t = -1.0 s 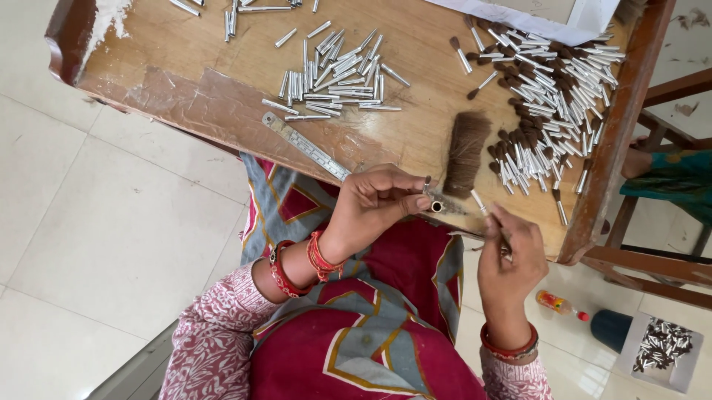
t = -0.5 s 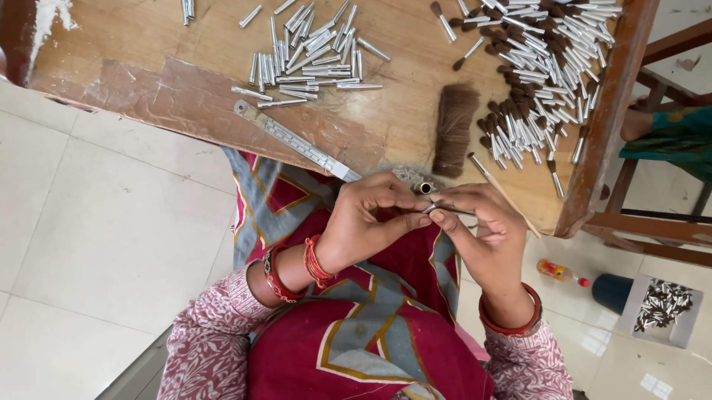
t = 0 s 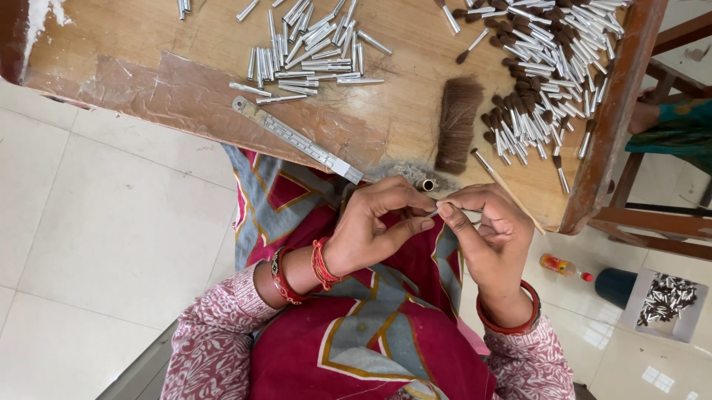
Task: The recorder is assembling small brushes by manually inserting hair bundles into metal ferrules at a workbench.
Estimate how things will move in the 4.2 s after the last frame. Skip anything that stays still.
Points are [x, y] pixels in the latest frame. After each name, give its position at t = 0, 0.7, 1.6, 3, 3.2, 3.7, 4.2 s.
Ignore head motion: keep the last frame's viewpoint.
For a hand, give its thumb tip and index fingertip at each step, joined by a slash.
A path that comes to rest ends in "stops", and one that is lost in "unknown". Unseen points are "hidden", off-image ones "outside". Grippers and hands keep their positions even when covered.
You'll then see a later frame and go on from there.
metal ferrule with brown hair tuft: [436, 209] [413, 208] [368, 181] hidden hidden hidden hidden
left hand: [429, 224]/[431, 210] [379, 242]/[388, 230] [322, 188]/[335, 163] [458, 108]/[462, 68] [434, 114]/[437, 75] [367, 115]/[356, 94] [379, 100]/[375, 84]
right hand: [445, 209]/[448, 204] [414, 221]/[416, 211] [379, 197]/[374, 183] [403, 199]/[406, 175] [397, 217]/[396, 204] [343, 167]/[339, 146] [367, 164]/[363, 156]

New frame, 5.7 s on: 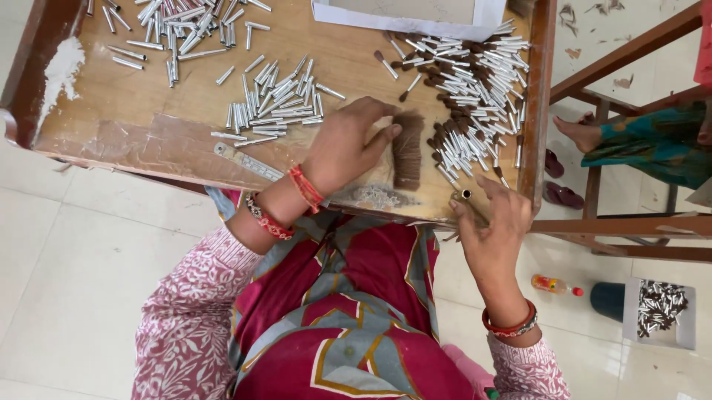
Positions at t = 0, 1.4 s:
small brass cylinder mould: [469, 201] [432, 197]
left hand: [397, 129]/[393, 113] [290, 142]/[269, 127]
right hand: [458, 205]/[474, 184] [502, 176]/[509, 159]

